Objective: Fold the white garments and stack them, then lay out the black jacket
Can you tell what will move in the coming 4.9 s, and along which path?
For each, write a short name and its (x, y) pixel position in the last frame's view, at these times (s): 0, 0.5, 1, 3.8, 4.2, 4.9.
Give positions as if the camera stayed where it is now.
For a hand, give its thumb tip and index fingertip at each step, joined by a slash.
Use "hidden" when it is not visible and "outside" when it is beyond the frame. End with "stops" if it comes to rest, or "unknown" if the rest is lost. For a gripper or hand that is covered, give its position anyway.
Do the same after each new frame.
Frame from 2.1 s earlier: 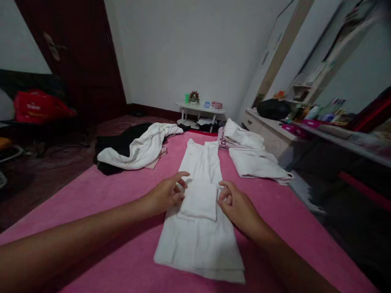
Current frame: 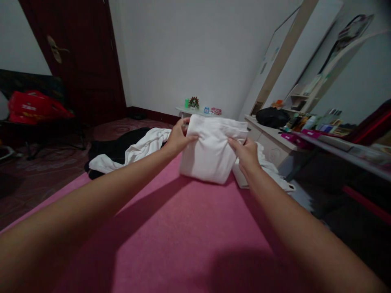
white sleeveless top: (211, 149) (201, 191) (201, 188) (255, 166) (259, 170) (259, 170)
left hand: (199, 138)/(192, 121) (173, 197)/(185, 193) (185, 189)/(181, 173) (187, 187)/(190, 187) stops
right hand: (228, 139)/(232, 135) (238, 196)/(232, 195) (214, 174)/(220, 172) (252, 155)/(257, 153) (225, 166)/(228, 158) (200, 182)/(200, 175)

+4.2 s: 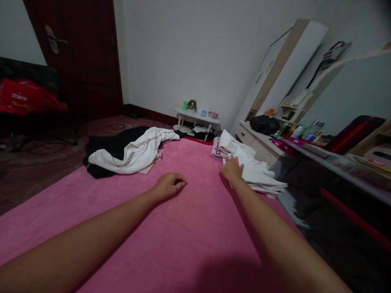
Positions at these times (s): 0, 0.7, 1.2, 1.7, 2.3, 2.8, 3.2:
white tank top: (137, 152) (137, 152) (141, 149) (150, 150) (174, 185) (187, 193) (189, 190)
left hand: (183, 185)/(187, 185) (181, 184)/(186, 184) (146, 153)/(135, 141) (160, 164)/(158, 160) (211, 229)/(211, 218) (171, 177)/(169, 174) (166, 162)/(165, 162)
right hand: (220, 167)/(223, 159) (196, 180)/(196, 174) (197, 181)/(196, 175) (197, 177)/(195, 175) (192, 182)/(194, 178) (218, 172)/(219, 173) (219, 171)/(223, 168)

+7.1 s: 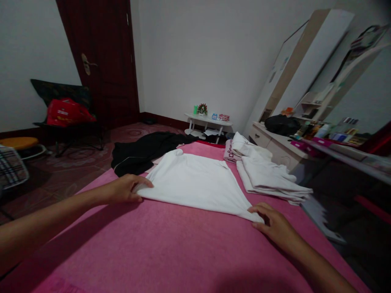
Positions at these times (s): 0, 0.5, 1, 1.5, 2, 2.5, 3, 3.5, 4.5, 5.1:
white tank top: (197, 183) (197, 183) (198, 195) (200, 193) (199, 195) (200, 194) (201, 192) (203, 191) (199, 195) (200, 194)
left hand: (141, 198)/(151, 188) (141, 187)/(144, 191) (153, 204)/(153, 198) (189, 177)/(190, 168) (145, 190)/(156, 186) (145, 204)/(158, 192) unknown
right hand: (256, 221)/(249, 212) (262, 222)/(253, 217) (258, 218)/(254, 223) (218, 180)/(220, 173) (254, 216)/(242, 202) (248, 224)/(240, 207) unknown

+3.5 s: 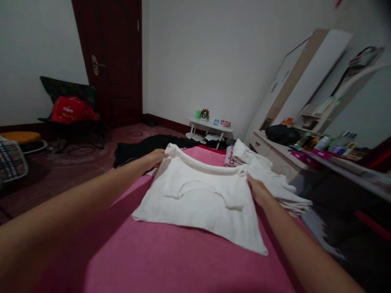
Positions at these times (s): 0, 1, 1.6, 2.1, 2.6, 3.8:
white tank top: (203, 198) (199, 202) (200, 201) (207, 198) (211, 197) (218, 204)
left hand: (175, 157)/(172, 156) (146, 204)/(150, 192) (161, 202)/(160, 199) (182, 201)/(181, 202) (215, 207)/(215, 210) (223, 219)/(228, 210)
right hand: (241, 176)/(240, 180) (254, 231)/(251, 223) (167, 170)/(173, 164) (182, 160)/(183, 159) (207, 169)/(210, 162) (242, 203)/(243, 204)

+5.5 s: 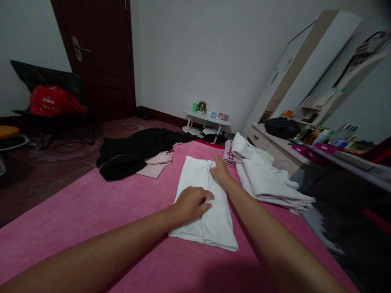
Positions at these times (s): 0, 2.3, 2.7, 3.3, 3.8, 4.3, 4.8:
white tank top: (205, 200) (202, 183) (197, 192) (195, 191) (195, 194) (196, 193) (199, 191)
left hand: (210, 206)/(214, 199) (194, 169)/(192, 159) (171, 192)/(178, 192) (201, 181)/(201, 171) (203, 188)/(202, 174) (201, 194)/(202, 180) (201, 190)/(193, 177)

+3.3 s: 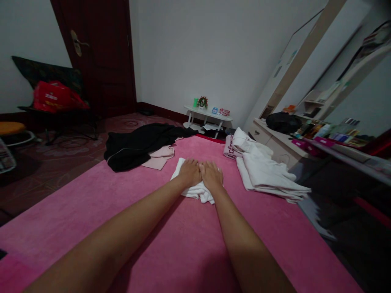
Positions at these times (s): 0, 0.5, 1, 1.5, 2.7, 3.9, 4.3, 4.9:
white tank top: (197, 181) (197, 183) (198, 182) (201, 180) hidden (278, 166) (267, 162) (275, 166)
left hand: (203, 172)/(202, 164) (204, 179)/(203, 166) (202, 184)/(204, 172) (202, 180)/(195, 169) (193, 173)/(192, 166) (195, 180)/(196, 174) stops
right hand: (201, 167)/(202, 164) (206, 168)/(208, 164) (208, 173)/(216, 166) (206, 176)/(215, 162) unknown

